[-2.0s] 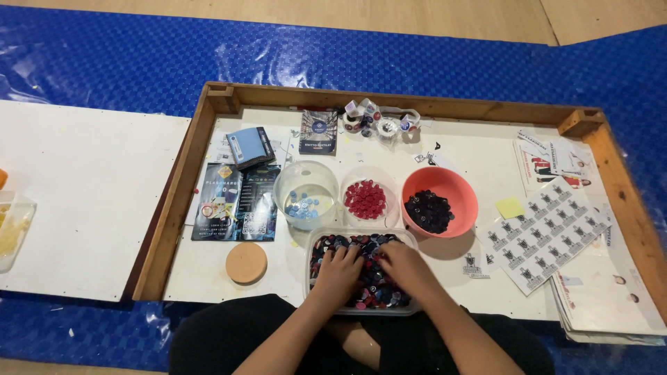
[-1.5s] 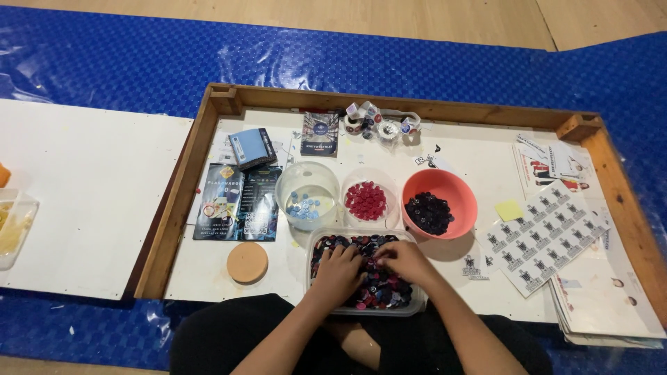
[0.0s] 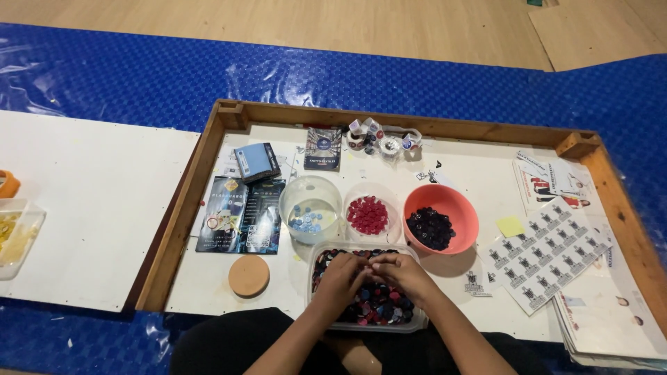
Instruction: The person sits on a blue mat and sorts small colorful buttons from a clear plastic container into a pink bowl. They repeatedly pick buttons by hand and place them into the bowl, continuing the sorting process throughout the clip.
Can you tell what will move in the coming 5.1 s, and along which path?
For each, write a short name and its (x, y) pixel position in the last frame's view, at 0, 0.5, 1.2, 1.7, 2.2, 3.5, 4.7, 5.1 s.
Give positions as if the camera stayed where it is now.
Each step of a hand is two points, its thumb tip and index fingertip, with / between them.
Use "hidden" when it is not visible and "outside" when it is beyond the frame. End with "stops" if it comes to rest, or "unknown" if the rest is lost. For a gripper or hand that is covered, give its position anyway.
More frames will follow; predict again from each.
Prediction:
small red button: (368, 267) (388, 219) hidden hidden hidden hidden hidden hidden
small black button: hidden hidden hidden hidden hidden hidden (390, 249) (441, 229)
left hand: (369, 273)/(368, 263) (373, 293)/(368, 289) (356, 298)/(361, 278) (343, 277)/(346, 274) (355, 280)/(358, 279) (347, 278)/(346, 277) (349, 269)/(351, 267) (336, 270)/(337, 265)
right hand: (372, 265)/(367, 263) (387, 231)/(386, 212) (375, 298)/(368, 291) (365, 289)/(365, 278) (378, 277)/(375, 273) (368, 303)/(366, 295) (391, 255)/(389, 249) (441, 233)/(441, 231)

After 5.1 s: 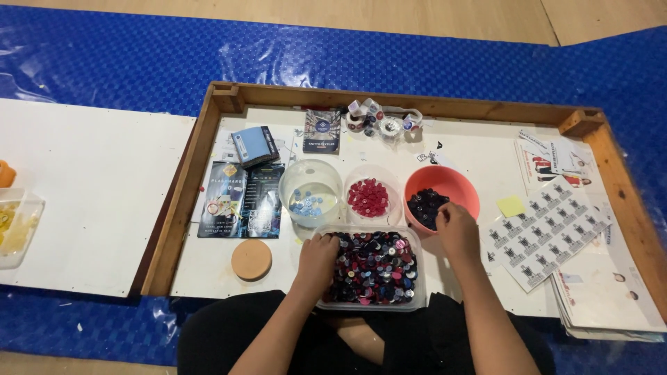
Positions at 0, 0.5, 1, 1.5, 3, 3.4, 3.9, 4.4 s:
small black button: hidden hidden hidden hidden hidden (387, 243) (441, 205) hidden
left hand: (333, 254)/(335, 249) (345, 292)/(337, 252) (349, 272)/(351, 259) (347, 293)/(345, 291) (351, 263)/(351, 259) (356, 263)/(356, 260) (357, 265)/(353, 263) (363, 262)/(357, 263)
right hand: (440, 215)/(440, 214) (378, 295)/(384, 278) (381, 265)/(388, 260) (384, 300)/(384, 284) (371, 267)/(371, 262) (388, 246)/(384, 243) (443, 220)/(435, 206) (372, 259)/(369, 253)

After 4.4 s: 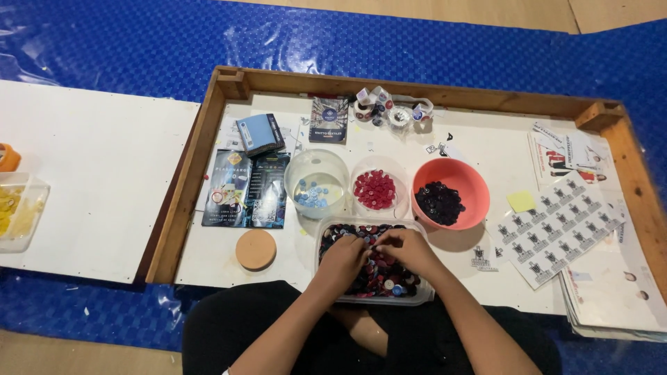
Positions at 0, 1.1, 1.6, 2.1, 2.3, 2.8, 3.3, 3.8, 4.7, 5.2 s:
small black button: (375, 246) (452, 199) hidden hidden hidden hidden hidden hidden hidden hidden
small red button: hidden hidden hidden hidden hidden (386, 247) (396, 215) hidden hidden hidden
left hand: (369, 253)/(362, 253) (370, 261)/(364, 257) (357, 261)/(364, 253) (352, 274)/(350, 264) (355, 272)/(351, 265) (364, 261)/(359, 249) (367, 277)/(375, 261) (367, 269)/(369, 259) (359, 256)/(366, 249) (354, 249)/(358, 242)
right hand: (378, 250)/(375, 244) (458, 204)/(453, 195) (379, 269)/(375, 257) (379, 259)/(377, 250) (374, 261)/(371, 252) (386, 252)/(383, 247) (395, 216)/(392, 209) (391, 233)/(389, 229) (389, 250)/(389, 246) (381, 251)/(377, 251)

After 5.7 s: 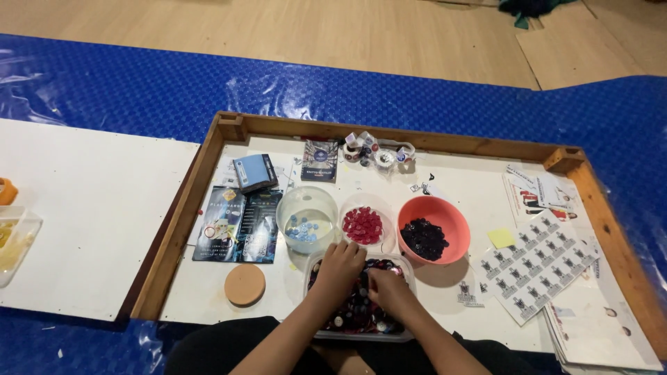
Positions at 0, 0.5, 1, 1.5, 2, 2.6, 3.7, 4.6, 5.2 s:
small red button: hidden (370, 272) (387, 227) hidden hidden hidden hidden hidden hidden
black button: hidden hidden hidden hidden hidden hidden (369, 291) (415, 253) (416, 251)
left hand: (350, 263)/(359, 254) (360, 244)/(363, 246) (352, 336)/(344, 311) (344, 290)/(347, 278) (359, 321)/(352, 286) (346, 307)/(346, 287) (366, 300)/(363, 306) (365, 301)/(371, 297) (369, 309)/(362, 302)
right hand: (372, 291)/(374, 289) (377, 276)/(368, 273) (392, 238)/(388, 221) (359, 294)/(361, 287) (378, 314)/(380, 301) (365, 299)/(367, 290) (371, 294)/(370, 293) (411, 257)/(410, 244) (417, 253)/(414, 247)

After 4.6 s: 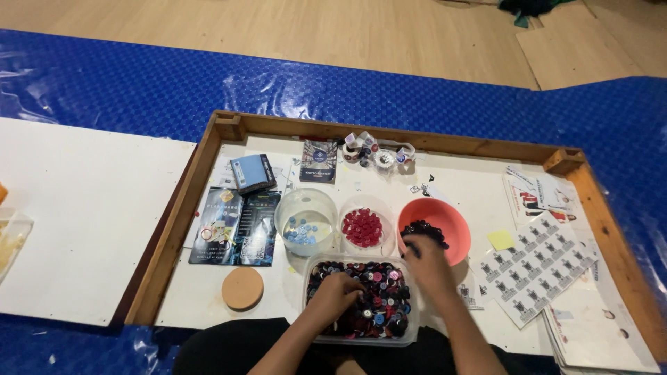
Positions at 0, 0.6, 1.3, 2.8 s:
left hand: (360, 293)/(366, 290) (364, 301)/(356, 294) (340, 293)/(344, 281) (356, 302)/(358, 297)
right hand: (406, 250)/(404, 237) (412, 246)/(409, 240) (362, 296)/(355, 295) (380, 286)/(379, 288)

